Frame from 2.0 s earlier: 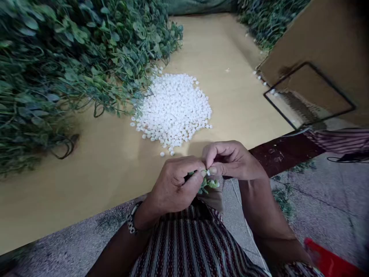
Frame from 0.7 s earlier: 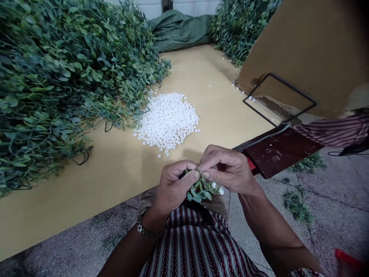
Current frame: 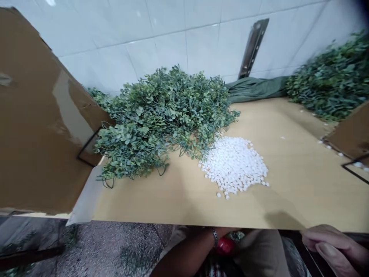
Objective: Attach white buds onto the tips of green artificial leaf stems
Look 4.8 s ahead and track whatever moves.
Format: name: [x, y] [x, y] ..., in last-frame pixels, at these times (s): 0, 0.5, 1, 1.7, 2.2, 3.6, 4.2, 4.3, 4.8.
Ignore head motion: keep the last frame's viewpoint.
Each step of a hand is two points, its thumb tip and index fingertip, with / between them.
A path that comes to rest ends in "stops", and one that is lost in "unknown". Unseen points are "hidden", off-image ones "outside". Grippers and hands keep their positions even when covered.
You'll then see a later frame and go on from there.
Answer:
green artificial leaf sprig: hidden hidden [188, 113] [215, 188] [233, 208] [246, 217] [245, 230] [239, 224] [217, 204]

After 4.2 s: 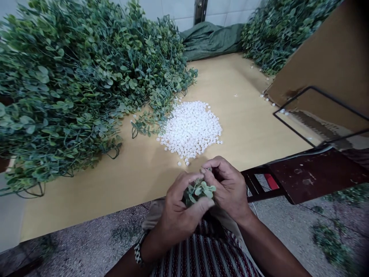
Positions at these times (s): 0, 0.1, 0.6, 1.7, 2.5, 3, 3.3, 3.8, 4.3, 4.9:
green artificial leaf sprig: [199, 192] [194, 188] [173, 177] [188, 184] [192, 180] [189, 175] [188, 174] [187, 173] [189, 173] [200, 181]
small white bud: hidden hidden [182, 161] [198, 166] [199, 166] [198, 166] [198, 166] [196, 166] [200, 168] [205, 170]
left hand: [213, 201]/[205, 182] [200, 187]/[200, 191] [174, 169]/[171, 172] [190, 176]/[191, 176] [193, 174]/[194, 177] [193, 174]/[195, 177] [193, 173]/[196, 175] [195, 171]/[197, 179] [200, 170]/[201, 176] [197, 171]/[198, 173]
right hand: [204, 170]/[203, 172] [201, 171]/[198, 173] [190, 165]/[186, 169] [200, 166]/[200, 169] [201, 165]/[202, 173] [201, 166]/[201, 173] [201, 167]/[200, 171] [200, 169]/[195, 169] [204, 175]/[199, 169] [209, 174]/[204, 173]

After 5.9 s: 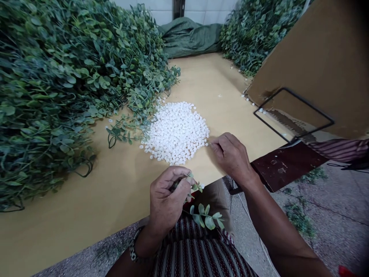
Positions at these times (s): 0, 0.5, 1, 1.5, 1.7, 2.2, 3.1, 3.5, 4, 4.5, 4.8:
green artificial leaf sprig: [198, 203] [205, 212] [210, 213] [211, 213] [211, 213] [209, 212] [203, 195] [192, 203] [140, 203] [143, 197] [158, 193]
small white bud: [202, 187] [211, 195] [215, 195] [214, 195] hidden hidden [205, 175] [197, 191] [145, 193] [145, 189] [161, 186]
small white bud: [207, 144] [208, 175] [209, 179] [209, 179] [208, 179] [206, 178] [196, 172] [190, 193] [131, 199] [136, 192] [154, 188]
left hand: [190, 178]/[191, 176] [200, 185]/[203, 190] [202, 185]/[208, 189] [202, 184]/[207, 191] [202, 185]/[207, 192] [201, 184]/[207, 191] [196, 178]/[192, 177] [212, 209]/[205, 195] [157, 199]/[152, 193] [158, 197]/[153, 189] [170, 189]/[169, 190]
right hand: [215, 142]/[213, 148] [208, 174]/[209, 177] [210, 179]/[211, 183] [210, 179]/[211, 182] [210, 180]/[211, 183] [207, 182]/[205, 185] [218, 207]/[218, 190] [204, 199]/[208, 196] [177, 176]/[172, 179] [174, 177]/[174, 180] [192, 173]/[191, 181]

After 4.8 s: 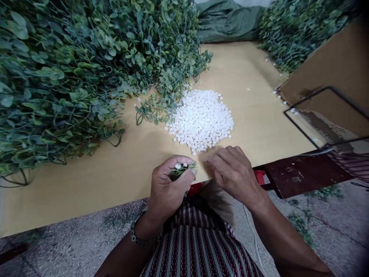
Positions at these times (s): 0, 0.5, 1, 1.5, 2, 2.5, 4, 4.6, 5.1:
green artificial leaf sprig: [182, 171] [187, 166] [188, 168] [196, 171] [202, 173] [203, 172] [220, 212] hidden hidden
green artificial leaf sprig: [151, 109] [151, 109] [151, 109] [151, 109] [151, 109] [151, 109] [151, 109] [151, 109] [140, 105]
small white bud: [178, 165] [183, 162] [185, 163] [195, 166] [202, 168] [203, 169] hidden hidden hidden
small white bud: hidden [210, 152] [211, 153] [221, 164] [222, 167] [222, 167] [237, 209] hidden hidden
left hand: [193, 169]/[193, 169] [198, 163]/[198, 165] [199, 164]/[202, 166] [211, 167]/[211, 173] [218, 172]/[220, 177] [218, 171]/[220, 178] [233, 206]/[237, 215] unknown
right hand: [213, 160]/[210, 167] [218, 155]/[215, 156] [215, 155]/[211, 158] [222, 164]/[223, 168] [224, 167]/[223, 170] [222, 169]/[222, 171] [246, 171]/[244, 163] [222, 149]/[216, 149] [143, 110]/[145, 114]

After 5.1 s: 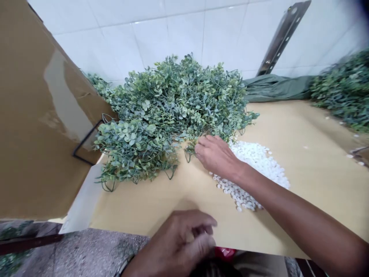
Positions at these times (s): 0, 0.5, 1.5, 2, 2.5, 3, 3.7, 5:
green artificial leaf sprig: [195, 146] [198, 147] [234, 227] [243, 244] [243, 251] [221, 220] [226, 218] [236, 223]
small white bud: hidden hidden [246, 208] [246, 208] [246, 208] [243, 202] hidden hidden
left hand: [213, 240]/[220, 241] [186, 176]/[195, 182] [258, 241]/[244, 227] [260, 257]/[251, 256] [251, 250]/[248, 255] [235, 218]/[227, 219] [240, 219]/[234, 216] [250, 223]/[244, 223]
right hand: [199, 152]/[198, 155] [203, 152]/[204, 155] outside/[237, 276] [261, 246]/[260, 235] [265, 252]/[262, 260] [246, 208]/[244, 215] [274, 219]/[269, 226] [272, 230]/[262, 224]

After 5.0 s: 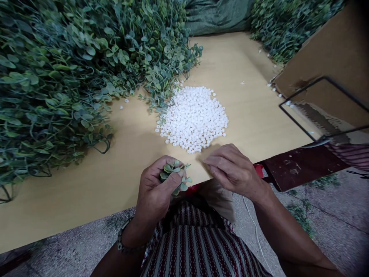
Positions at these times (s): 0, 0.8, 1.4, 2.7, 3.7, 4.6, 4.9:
green artificial leaf sprig: [176, 175] [180, 176] [186, 175] [206, 174] stops
small white bud: hidden hidden [209, 161] [220, 166] stops
left hand: [187, 169]/[183, 171] [188, 175]/[188, 175] [193, 173]/[193, 176] [209, 174]/[212, 178] [206, 174]/[212, 181] [205, 173]/[212, 183] [210, 174]/[216, 180]
right hand: [211, 165]/[203, 164] [211, 159]/[205, 161] [212, 160]/[213, 165] [220, 167]/[222, 168] [217, 169]/[218, 170] stops

